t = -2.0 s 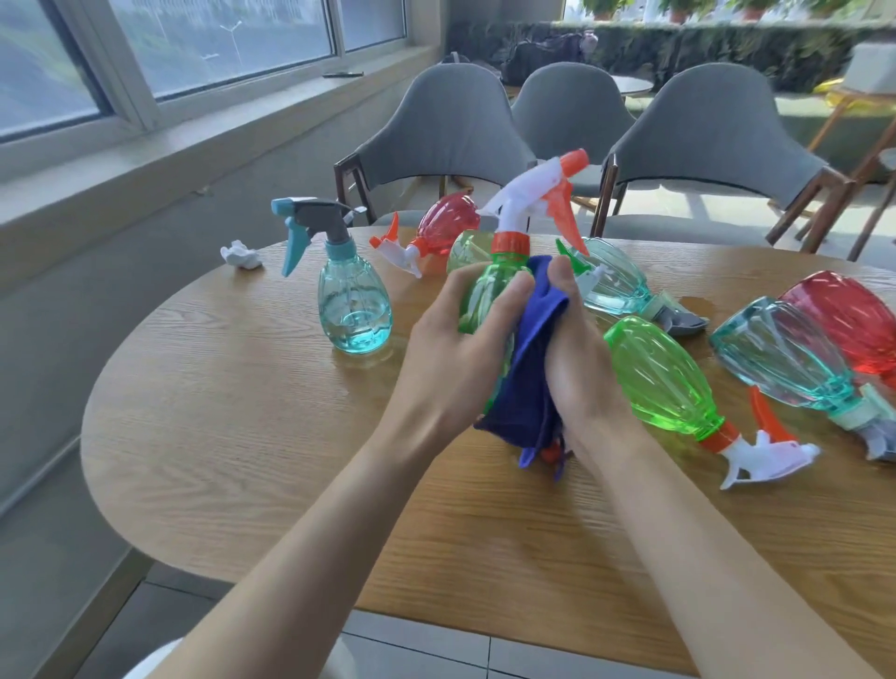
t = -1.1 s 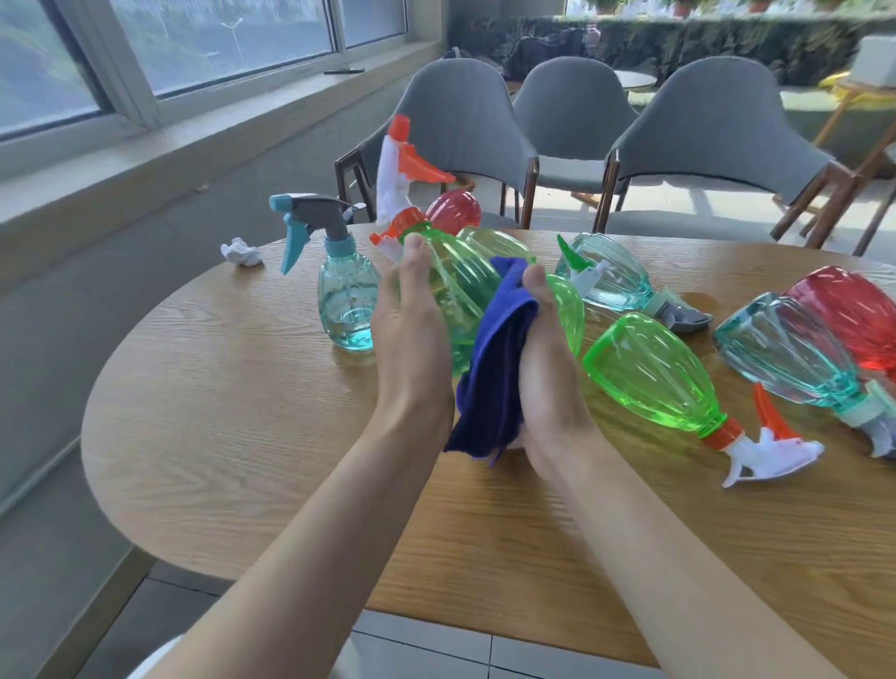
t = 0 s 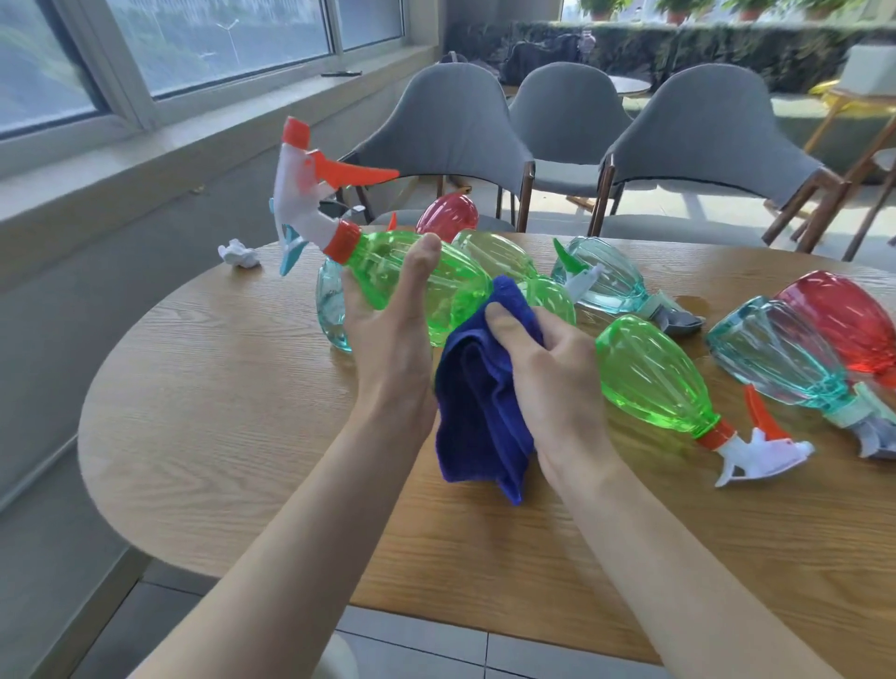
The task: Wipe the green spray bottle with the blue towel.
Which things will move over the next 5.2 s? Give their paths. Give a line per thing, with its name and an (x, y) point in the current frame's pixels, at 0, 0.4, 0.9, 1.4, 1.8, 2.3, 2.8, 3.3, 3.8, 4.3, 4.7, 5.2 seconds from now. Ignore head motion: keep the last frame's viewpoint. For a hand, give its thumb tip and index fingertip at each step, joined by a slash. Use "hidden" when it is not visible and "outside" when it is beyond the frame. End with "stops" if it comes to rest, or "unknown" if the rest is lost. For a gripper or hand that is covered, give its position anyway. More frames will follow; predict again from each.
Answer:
green spray bottle: (409, 277) (412, 281) (419, 280) (418, 274) (427, 294) (468, 338) (480, 382) (470, 372) (471, 386) (472, 386) stops
blue towel: (483, 392) (484, 392) (498, 387) (488, 385) (490, 369) (535, 339) (533, 348) (530, 350) (501, 302) (498, 300) (497, 296) (508, 290)
left hand: (448, 238)/(378, 244) (452, 237)/(383, 239) (456, 252)/(394, 242) (467, 250)/(403, 234) (476, 277)/(432, 256) (505, 281)/(463, 272) (504, 321)/(495, 305) (468, 271)/(471, 295) (463, 288)/(477, 282) (460, 275)/(479, 282) (458, 279)/(473, 289) (474, 276)/(480, 295)
right hand: (492, 302)/(486, 338) (489, 306)/(484, 346) (499, 297)/(494, 338) (492, 302)/(480, 337) (494, 295)/(478, 276) (570, 273)/(546, 269) (516, 279)/(497, 279) (556, 273)/(536, 287) (477, 299)/(481, 265) (483, 298)/(486, 268) (481, 298)/(482, 264) (494, 291)/(494, 250)

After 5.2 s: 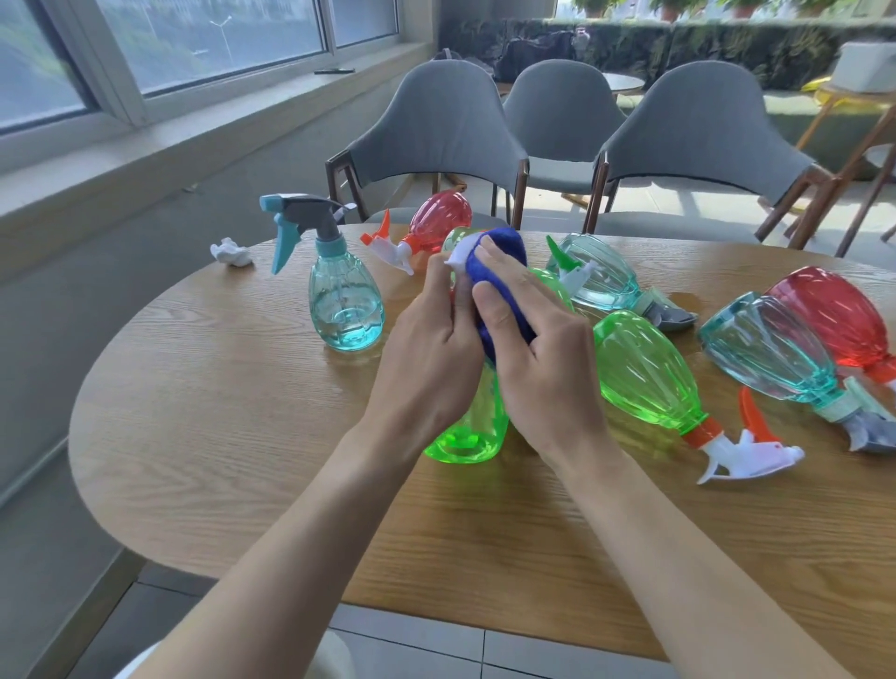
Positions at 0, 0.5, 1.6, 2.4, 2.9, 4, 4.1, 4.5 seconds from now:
green spray bottle: (470, 385) (465, 377) (448, 361) (461, 366) (459, 378) (451, 356) (455, 356) (454, 392)
blue towel: (498, 287) (483, 282) (464, 292) (494, 342) (491, 317) (468, 300) (475, 304) (489, 284)
left hand: (465, 273)/(471, 292) (445, 274)/(457, 280) (409, 248)/(429, 279) (453, 297)/(447, 249) (457, 307)/(461, 260) (432, 262)/(455, 264) (440, 258)/(466, 261) (440, 252)/(466, 269)
right hand: (484, 288)/(485, 247) (465, 291)/(464, 245) (451, 306)/(439, 284) (476, 301)/(483, 271) (469, 302)/(465, 281) (458, 318)/(459, 274) (466, 307)/(472, 263) (443, 331)/(439, 290)

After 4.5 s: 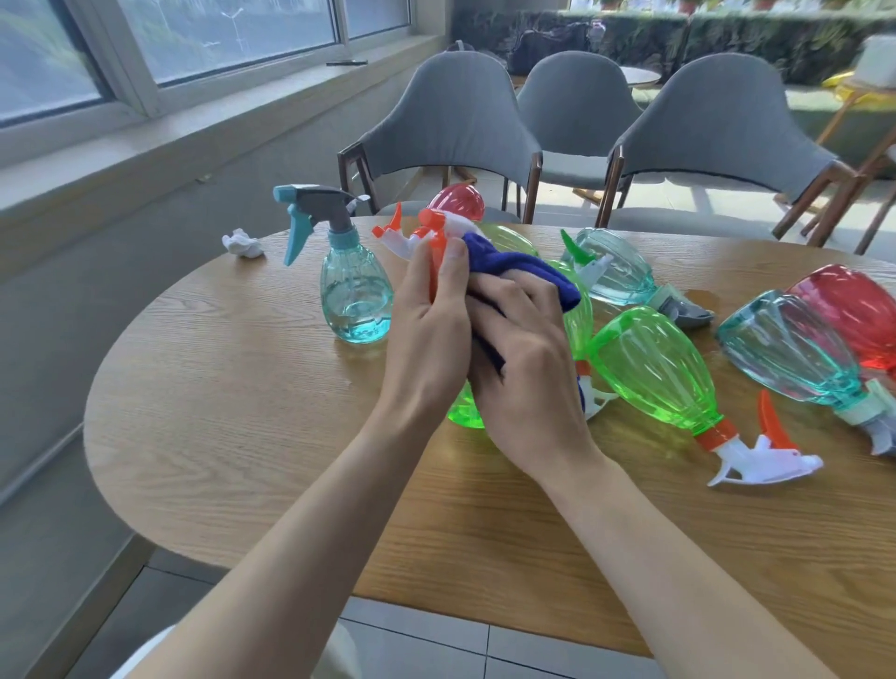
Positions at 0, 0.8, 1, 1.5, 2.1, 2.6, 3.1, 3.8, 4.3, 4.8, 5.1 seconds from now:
green spray bottle: (469, 385) (481, 351) (479, 353) (471, 351) (471, 358) (493, 362) (490, 361) (486, 365) (494, 372) (493, 374) (497, 379)
blue towel: (507, 277) (507, 293) (512, 303) (489, 291) (496, 276) (534, 315) (535, 320) (538, 308) (535, 311) (539, 316) (544, 318)
left hand: (458, 244)/(483, 262) (457, 245)/(492, 247) (459, 238)/(481, 230) (441, 244)/(463, 238) (450, 242)/(468, 238) (482, 250)/(515, 233) (474, 250)/(490, 239) (455, 250)/(480, 255) (467, 254)/(489, 256) (468, 254)/(493, 255) (477, 254)/(506, 260)
right hand: (459, 324)/(455, 283) (491, 291)/(493, 266) (499, 293)/(495, 266) (475, 308)/(472, 268) (472, 313)/(469, 268) (528, 265)/(515, 237) (526, 275)/(523, 252) (537, 282)/(532, 259) (518, 284)/(528, 256) (517, 266)/(521, 245) (538, 267)/(526, 265)

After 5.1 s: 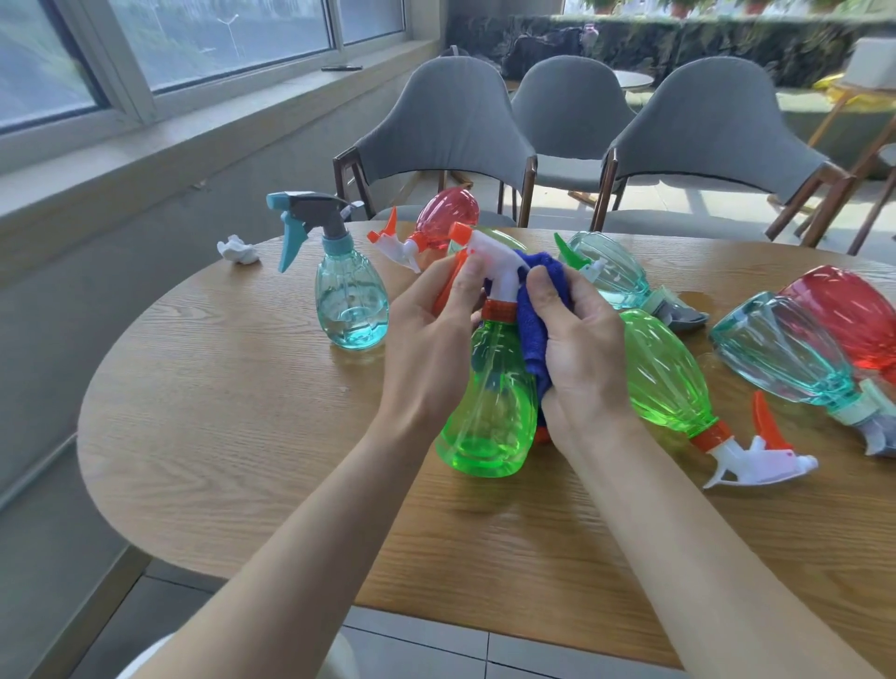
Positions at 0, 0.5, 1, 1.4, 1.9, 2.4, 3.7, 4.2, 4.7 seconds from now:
green spray bottle: (493, 384) (488, 379) (491, 375) (466, 356) (479, 357) (474, 356) (466, 350) (466, 351) (448, 346)
blue towel: (539, 322) (526, 321) (537, 314) (483, 314) (504, 309) (501, 320) (495, 330) (510, 332) (479, 348)
left hand: (472, 259)/(501, 265) (458, 259)/(489, 262) (447, 253)/(477, 273) (428, 250)/(462, 271) (439, 254)/(471, 275) (428, 255)/(455, 277) (420, 246)/(456, 238) (436, 261)/(476, 248) (448, 257)/(439, 226)
right hand: (533, 271)/(521, 269) (511, 280)/(503, 260) (521, 282)/(530, 272) (496, 298)/(473, 265) (495, 289)/(494, 270) (484, 294)/(489, 280) (490, 300)/(475, 278) (485, 312)/(498, 291) (445, 346)/(439, 318)

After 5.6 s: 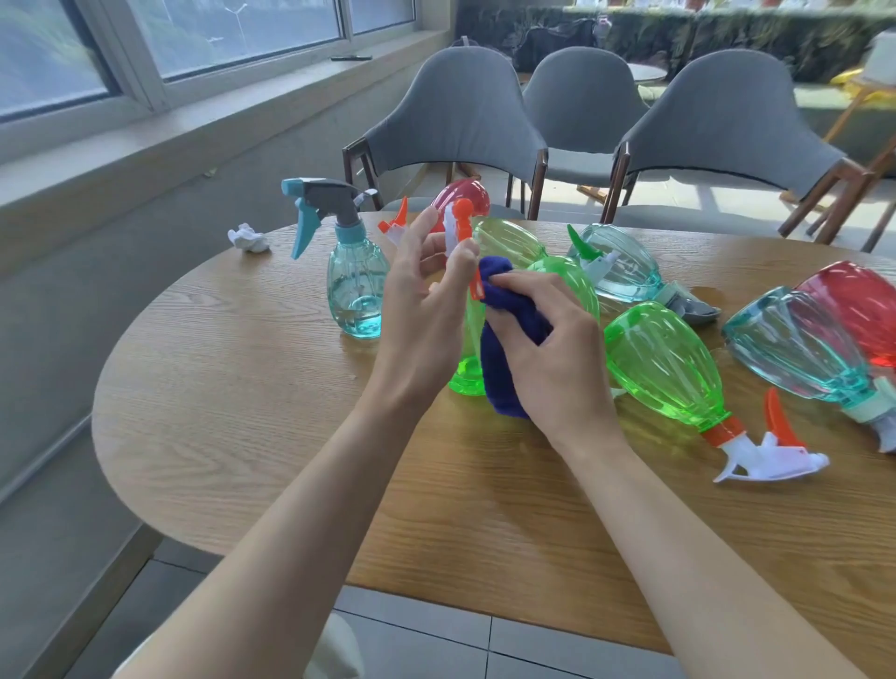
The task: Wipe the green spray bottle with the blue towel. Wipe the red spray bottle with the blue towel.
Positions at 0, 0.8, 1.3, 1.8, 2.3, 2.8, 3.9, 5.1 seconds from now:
green spray bottle: (470, 322) (453, 312) (443, 298) (428, 278) (409, 269) (421, 262) stops
blue towel: (508, 333) (515, 357) (505, 360) (501, 356) (506, 353) (530, 337) (541, 307) (543, 326)
red spray bottle: (459, 203) (459, 203) (459, 203) (459, 203) (459, 203) (459, 203) (442, 202) (488, 212)
teal spray bottle with gray head: (357, 280) (357, 280) (357, 280) (357, 280) (319, 267) stops
left hand: (463, 243)/(438, 208) (486, 308)/(462, 269) (475, 320)/(428, 288) (455, 301)/(403, 276) (434, 299)/(384, 300) (481, 306)/(473, 277) (468, 196)/(447, 229) (466, 146)/(462, 144)
right hand: (492, 307)/(488, 280) (516, 305)/(497, 286) (502, 312)/(486, 294) (501, 312)/(485, 296) (506, 308)/(490, 291) (541, 283)/(529, 268) (567, 236)/(558, 215) (569, 257)/(555, 241)

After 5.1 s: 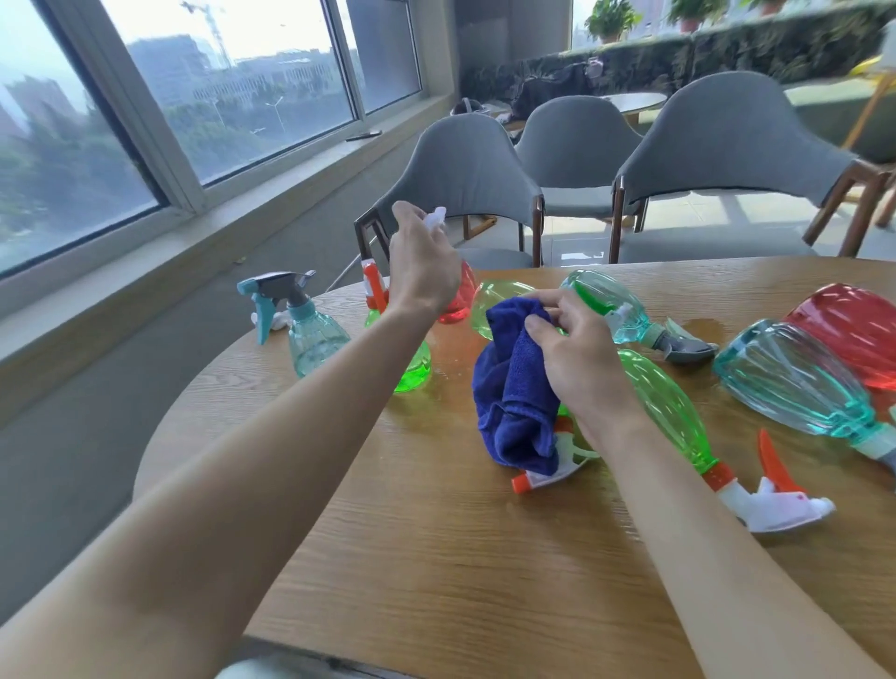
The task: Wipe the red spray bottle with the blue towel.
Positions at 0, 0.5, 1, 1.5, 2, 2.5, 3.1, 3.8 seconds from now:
blue towel: (515, 385) (519, 394) (524, 428) (485, 428) (471, 419) (439, 427) (499, 390) (449, 376)
red spray bottle: (452, 284) (466, 273) (461, 369) (423, 389) (423, 401) (414, 344) (439, 397) (427, 400)
left hand: (431, 225)/(427, 224) (425, 177)/(424, 183) (445, 252)/(453, 267) (416, 282)/(429, 311) (426, 296)/(436, 338) (411, 289)/(440, 316) (421, 296)/(446, 328) (409, 295)/(433, 335)
right hand: (532, 317)/(515, 304) (529, 311)/(516, 301) (450, 376)/(480, 323) (458, 342)/(466, 347) (443, 346)/(470, 327) (440, 380)/(434, 340) (516, 329)/(499, 311) (445, 377)/(451, 313)

